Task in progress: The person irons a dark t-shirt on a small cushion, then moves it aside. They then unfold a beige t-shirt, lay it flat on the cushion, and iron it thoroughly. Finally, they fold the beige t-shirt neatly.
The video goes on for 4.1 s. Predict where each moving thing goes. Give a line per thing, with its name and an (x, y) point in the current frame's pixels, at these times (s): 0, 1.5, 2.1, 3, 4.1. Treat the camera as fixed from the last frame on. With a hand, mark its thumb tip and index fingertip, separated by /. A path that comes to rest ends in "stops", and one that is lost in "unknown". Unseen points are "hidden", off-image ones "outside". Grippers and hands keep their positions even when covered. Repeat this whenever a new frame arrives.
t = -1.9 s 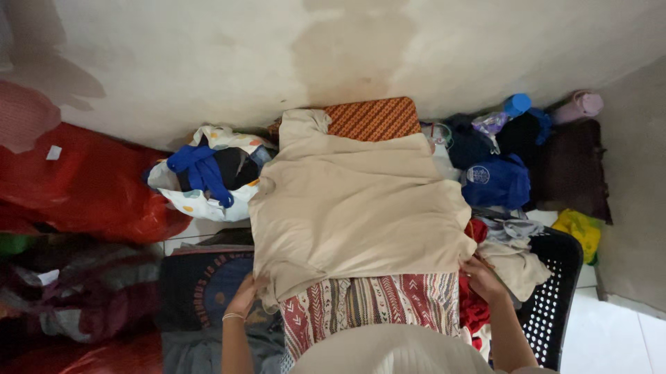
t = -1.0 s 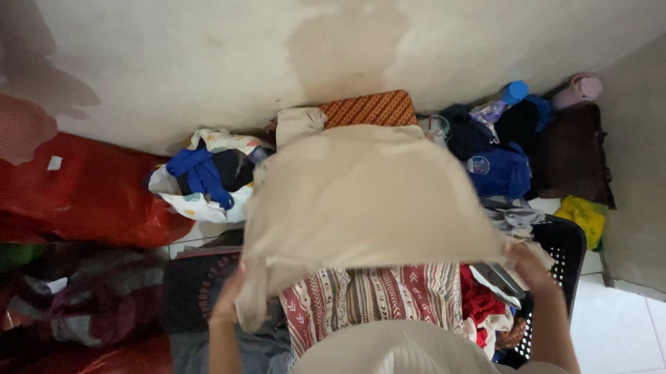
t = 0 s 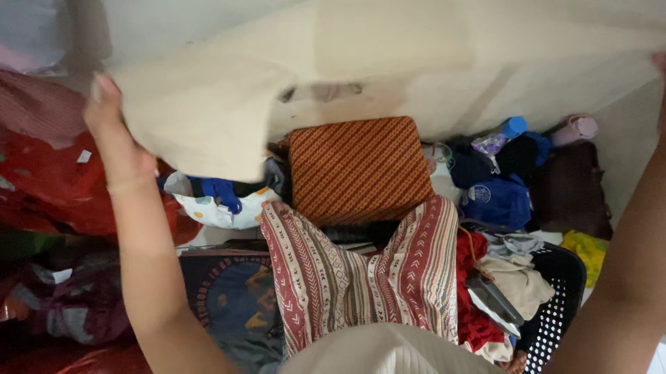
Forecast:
beige t-shirt: (312, 57) (366, 239) (372, 237) (374, 235) (371, 240)
left hand: (106, 81)/(123, 67) (262, 320)/(253, 326) (300, 190)/(290, 185) (279, 154)/(284, 157) (324, 215)/(318, 196)
right hand: (664, 35)/(665, 32) (493, 304)/(480, 293) (427, 178)/(442, 182) (455, 141)/(449, 145) (442, 186)/(453, 182)

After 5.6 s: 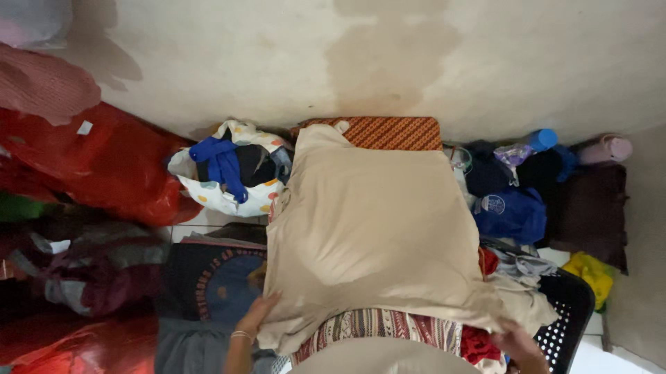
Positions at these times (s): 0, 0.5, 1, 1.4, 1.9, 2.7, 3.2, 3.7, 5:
beige t-shirt: (375, 229) (389, 146) (402, 151) (376, 194) (385, 197) (377, 204) (377, 205) (371, 204) (360, 199)
clothes iron with orange cord: hidden (496, 322) (496, 322) (496, 322) (496, 322) (496, 322) (496, 310) (509, 333) (385, 154)
left hand: (278, 291)/(277, 290) (217, 128)/(228, 123) (227, 180)/(241, 170) (280, 231)/(284, 231) (277, 263)/(279, 256) (286, 213)/(270, 219) (266, 215)/(265, 217) (272, 210)/(270, 223) (270, 184)/(269, 187)
right hand: (484, 319)/(482, 310) (604, 121)/(592, 122) (609, 184)/(597, 186) (501, 253)/(501, 244) (534, 255)/(528, 250) (505, 285)/(494, 299) (516, 311)/(501, 299) (556, 317)/(546, 315) (372, 175)/(386, 166)

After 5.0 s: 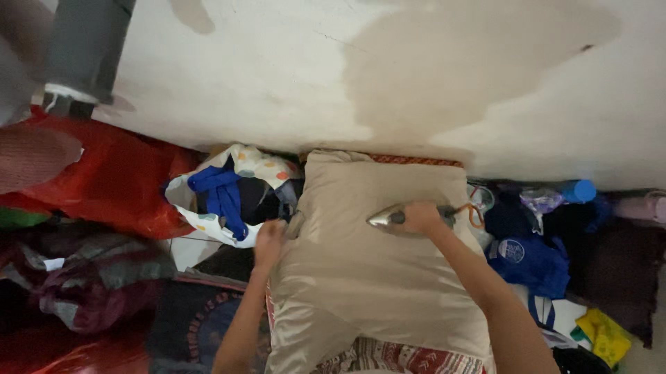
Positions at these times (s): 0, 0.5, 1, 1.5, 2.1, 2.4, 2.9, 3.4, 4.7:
beige t-shirt: (375, 255) (383, 253) (390, 260) (385, 251) (382, 249) (381, 249) (379, 245) (378, 251) (370, 254)
clothes iron with orange cord: (408, 218) (409, 221) (412, 226) (415, 190) (397, 201) (398, 202) (400, 193) (400, 194) (329, 192)
left hand: (281, 225)/(279, 226) (360, 160)/(362, 154) (361, 178)/(358, 158) (336, 178)/(329, 156) (345, 165)/(342, 166) (354, 177)/(360, 160) (338, 176)/(340, 164) (309, 162)/(305, 161) (286, 198)/(281, 199)
right hand: (390, 228)/(407, 217) (386, 234)/(401, 223) (387, 237)/(406, 228) (395, 180)/(416, 184) (375, 211)/(391, 201) (376, 209)/(395, 202) (380, 187)/(402, 190) (379, 196)/(396, 189) (309, 198)/(332, 194)

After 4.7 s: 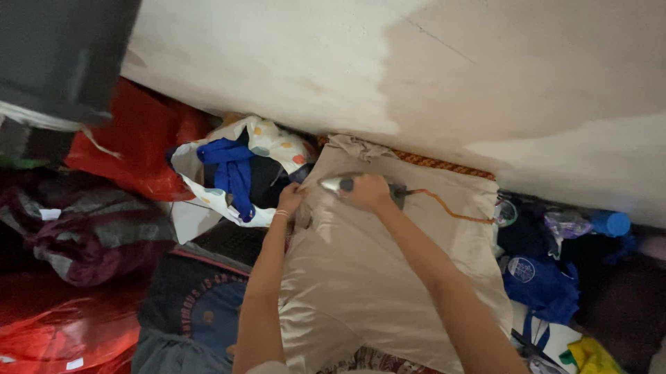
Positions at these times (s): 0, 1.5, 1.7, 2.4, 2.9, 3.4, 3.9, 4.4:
beige t-shirt: (390, 260) (404, 263) (404, 263) (404, 263) (401, 257) (410, 263) stops
clothes iron with orange cord: (360, 190) (444, 220) (451, 210) (435, 255) (435, 255) (435, 255) (449, 249) (480, 227)
left hand: (311, 187)/(305, 186) (348, 298)/(352, 275) (349, 299)/(351, 276) (379, 281)/(387, 256) (385, 285)/(390, 256) (384, 286)/(390, 257) (388, 287)/(394, 258) (364, 268)/(365, 236)
right hand: (339, 194)/(363, 192) (426, 213)/(450, 211) (436, 200)/(459, 204) (436, 228)/(438, 224) (440, 172)/(444, 166) (427, 193)/(439, 171) (439, 256)/(456, 251) (472, 223)/(491, 218)

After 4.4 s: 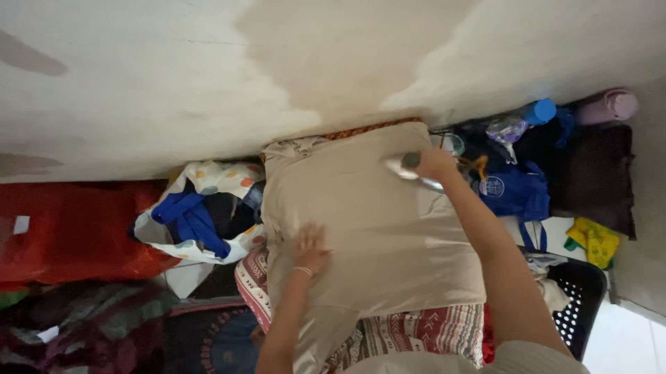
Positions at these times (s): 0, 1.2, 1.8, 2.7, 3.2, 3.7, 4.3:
beige t-shirt: (369, 226) (347, 238) (350, 236) (351, 233) (351, 231) (363, 229) (374, 222)
clothes iron with orange cord: (421, 169) (299, 228) (430, 193) (324, 255) (409, 209) (467, 199) (512, 304)
left hand: (334, 251)/(323, 223) (253, 293)/(245, 283) (259, 291)/(252, 282) (270, 305)/(269, 299) (271, 303)/(273, 297) (289, 308)/(272, 292) (285, 307)/(281, 291)
right hand: (406, 169)/(421, 157) (277, 238)/(294, 224) (415, 181)/(434, 180) (312, 275)/(321, 252) (399, 214)/(408, 195) (456, 192)/(477, 191) (536, 295)/(526, 287)

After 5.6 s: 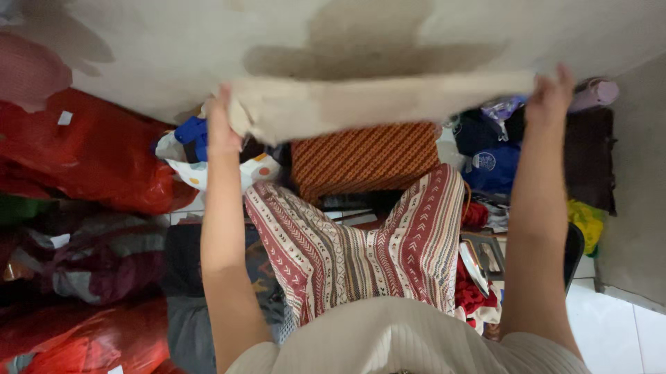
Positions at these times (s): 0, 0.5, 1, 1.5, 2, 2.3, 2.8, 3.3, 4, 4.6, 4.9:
beige t-shirt: (375, 104) (382, 91) (367, 138) (361, 127) (355, 120) (355, 124) (360, 124) (363, 118) (367, 116) (366, 115) (368, 106)
left hand: (225, 83)/(234, 79) (248, 155)/(250, 150) (277, 204)/(273, 186) (258, 153)/(264, 151) (281, 166)/(277, 162) (275, 160)/(274, 157) (274, 158)/(274, 164) (270, 149)/(269, 157) (268, 151)/(264, 149) (264, 147)/(260, 141) (239, 127)/(236, 126)
right hand: (544, 69)/(566, 49) (536, 106)/(545, 96) (487, 178)/(497, 163) (504, 123)/(500, 120) (433, 131)/(437, 139) (443, 134)/(436, 137) (456, 127)/(451, 124) (471, 133)/(472, 132) (476, 137)/(473, 137) (474, 139)/(471, 142) (505, 129)/(501, 128)

